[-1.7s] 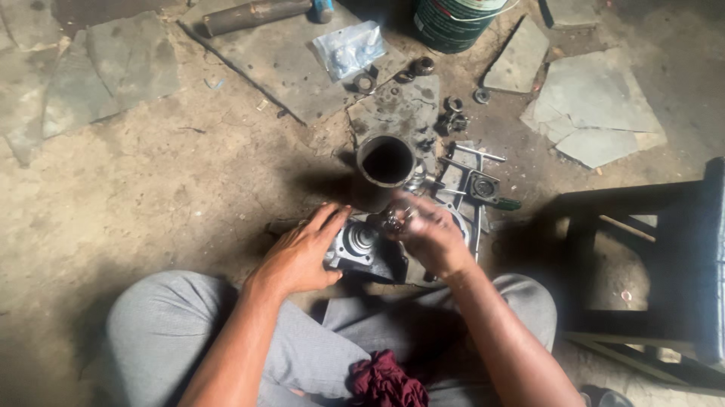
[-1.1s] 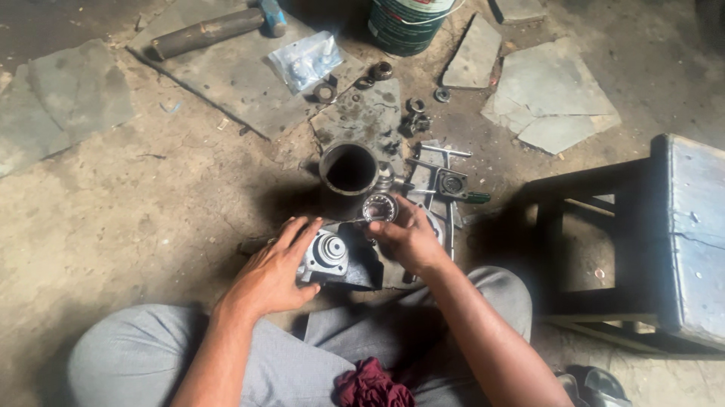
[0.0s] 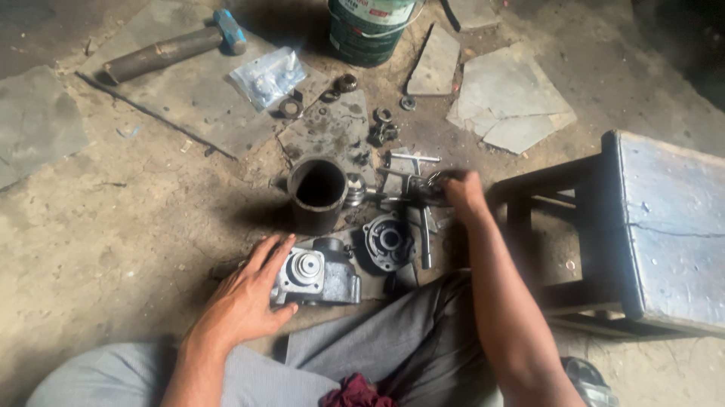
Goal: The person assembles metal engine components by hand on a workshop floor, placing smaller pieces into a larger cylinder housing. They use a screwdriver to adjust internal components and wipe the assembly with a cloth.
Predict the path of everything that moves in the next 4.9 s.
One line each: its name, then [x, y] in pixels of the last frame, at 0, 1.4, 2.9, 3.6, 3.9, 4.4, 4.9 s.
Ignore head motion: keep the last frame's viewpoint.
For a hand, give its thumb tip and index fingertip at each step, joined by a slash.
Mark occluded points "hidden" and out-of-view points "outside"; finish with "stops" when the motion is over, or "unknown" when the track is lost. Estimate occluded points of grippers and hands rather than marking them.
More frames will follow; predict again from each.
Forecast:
ball bearing cage ring: [438, 183] [424, 193] stops
steel worm gear shaft: [306, 266] [306, 266] [327, 255] [443, 173] [427, 163] [345, 126] [327, 119]
right hand: [443, 181]/[441, 177] [373, 237]/[372, 224] [329, 270]/[337, 239] [479, 165]/[475, 172] [464, 162]/[459, 167] [369, 103]/[371, 114] [351, 99]/[370, 106]

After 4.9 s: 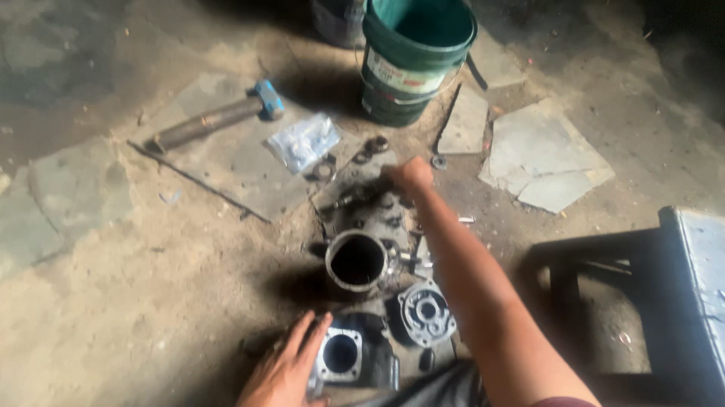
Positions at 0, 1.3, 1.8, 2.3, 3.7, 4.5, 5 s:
cast metal gearbox housing: [355, 357] [350, 361] [346, 362] [350, 363] [334, 368] [316, 361] [301, 370]
steel worm gear shaft: [362, 193] [395, 246] stops
left hand: [323, 405]/[323, 315] [322, 391]/[299, 315] [318, 389]/[302, 321] outside/[293, 310] [315, 344]/[313, 347] [301, 381]/[268, 317] [302, 379]/[262, 319]
right hand: [385, 171]/[402, 178] outside/[390, 355] [388, 399]/[387, 348] outside/[382, 326] [387, 339]/[386, 335] [363, 366]/[357, 329] [372, 373]/[364, 355]

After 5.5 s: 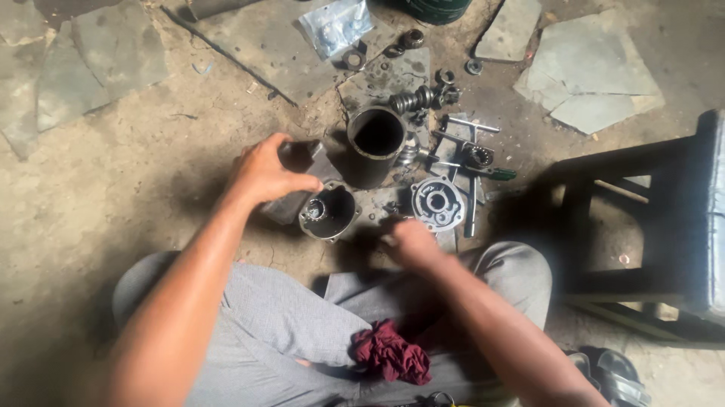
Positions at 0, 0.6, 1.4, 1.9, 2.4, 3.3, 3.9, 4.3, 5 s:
cast metal gearbox housing: [312, 198] [313, 196] [306, 193] [306, 187] [306, 187] [306, 198] [301, 192] [300, 191] [283, 186]
ball bearing cage ring: [315, 209] [315, 209] [315, 213] [311, 211] [381, 228] [368, 223] [359, 220] stops
left hand: [315, 188]/[288, 141] [313, 184]/[286, 135] [315, 182]/[285, 136] [314, 174]/[278, 127] [308, 169]/[263, 130] [299, 173]/[251, 175] [281, 165]/[266, 189] [274, 166]/[246, 186] [263, 174]/[258, 184]
right hand: [383, 243]/[386, 237] [388, 225]/[388, 213] [335, 242]/[335, 240] [329, 233]/[320, 212] [389, 239]/[388, 233] [347, 224]/[359, 185] [338, 226]/[344, 197] [317, 231]/[332, 190] [521, 130]/[527, 117]

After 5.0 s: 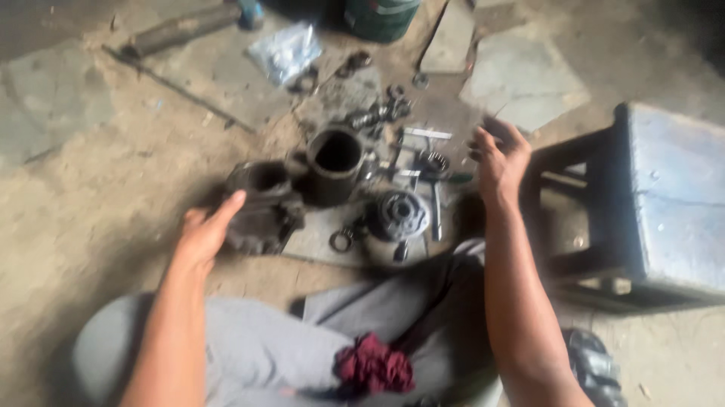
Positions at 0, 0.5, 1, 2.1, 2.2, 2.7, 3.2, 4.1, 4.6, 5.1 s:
cast metal gearbox housing: [261, 209] [266, 201] [264, 202] [263, 200] [262, 201] [259, 202] [253, 200] [253, 185] [248, 201] [235, 200]
green-handled screwdriver: [445, 176] [456, 172] [447, 173] [444, 168] [444, 168] [447, 166] [441, 166] [482, 176] [359, 224] [335, 223]
square metal end cover: [431, 163] [431, 163] [442, 154] [451, 148] [451, 147] [463, 137] [438, 121] [420, 134] stops
left hand: [240, 199]/[236, 210] [241, 191]/[235, 218] [241, 193]/[226, 212] [238, 193]/[231, 214] [238, 195]/[232, 214] [233, 196]/[225, 215] [225, 192]/[219, 211] [225, 162]/[228, 180] [221, 171]/[201, 164] [253, 213]/[213, 174]
right hand: [481, 134]/[485, 122] [463, 176]/[460, 162] [440, 178]/[434, 145] [439, 175]/[440, 151] [439, 175]/[440, 150] [442, 151]/[450, 149] [417, 134]/[439, 126] [488, 182]/[492, 167] [365, 231]/[357, 214] [342, 240]/[342, 218]

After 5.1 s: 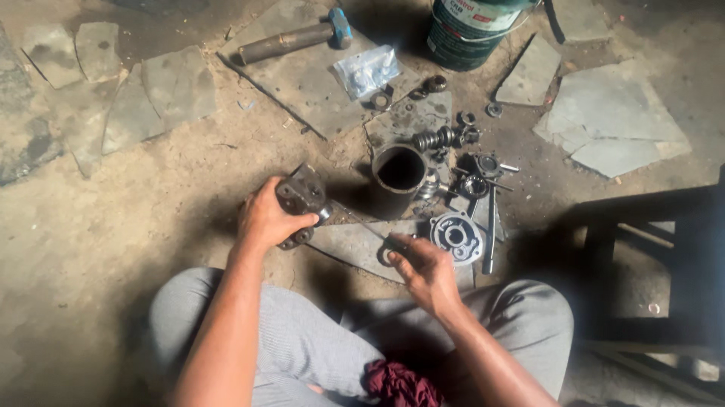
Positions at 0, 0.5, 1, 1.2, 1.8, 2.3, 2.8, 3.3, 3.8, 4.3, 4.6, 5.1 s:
green-handled screwdriver: [387, 241] [362, 250] [344, 258] [340, 264] [340, 272] [327, 262] [338, 268] [335, 248] [350, 259] [332, 238] [321, 250] [359, 229]
left hand: [314, 220]/[286, 181] [294, 243]/[264, 199] [296, 249]/[271, 211] [296, 249]/[270, 212] [301, 253]/[273, 209] [301, 255]/[258, 197] [299, 253]/[256, 194] [299, 251]/[259, 197] [300, 251]/[260, 194] stops
right hand: [392, 258]/[394, 237] [372, 268]/[368, 246] [355, 276]/[346, 256] [353, 281]/[343, 264] [347, 287]/[332, 272] [336, 284]/[324, 269] [344, 289]/[334, 270] [347, 272]/[337, 254] [364, 273]/[353, 259] [343, 265]/[335, 256] [334, 272]/[322, 255] [367, 241]/[358, 225]

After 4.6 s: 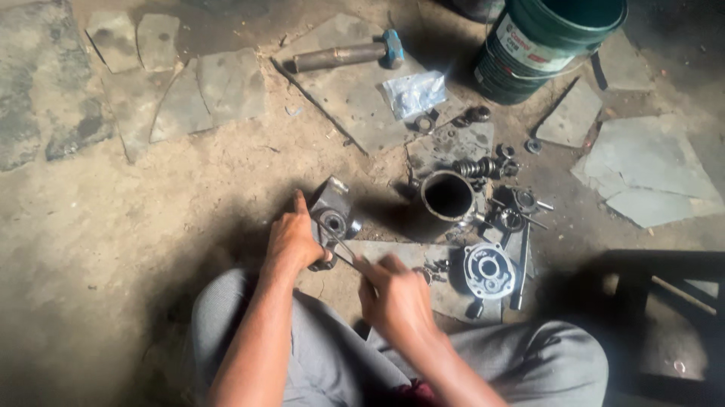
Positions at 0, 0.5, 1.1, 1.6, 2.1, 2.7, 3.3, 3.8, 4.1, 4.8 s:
cast metal gearbox housing: [331, 218] [329, 217] [328, 215] [323, 210] [326, 212] [343, 198] [350, 204] [358, 209] [355, 207] [361, 204]
green-handled screwdriver: [357, 259] [395, 243] [389, 263] [420, 248] [408, 271] [419, 270] [424, 265] [431, 267] [427, 263] [435, 262]
left hand: [329, 257]/[290, 190] [327, 255]/[294, 190] [326, 255]/[294, 193] [322, 249]/[295, 212] [339, 216]/[317, 188] [351, 175]/[311, 167] [347, 206]/[325, 175] [335, 153]/[322, 166] [335, 155]/[325, 163] [338, 161]/[335, 171]
right hand: [368, 283]/[357, 264] [402, 255]/[394, 239] [393, 272]/[389, 257] [427, 265]/[422, 248] [422, 287]/[414, 271] [427, 281]/[426, 265] [436, 277]/[435, 266] [444, 280]/[442, 266] stops

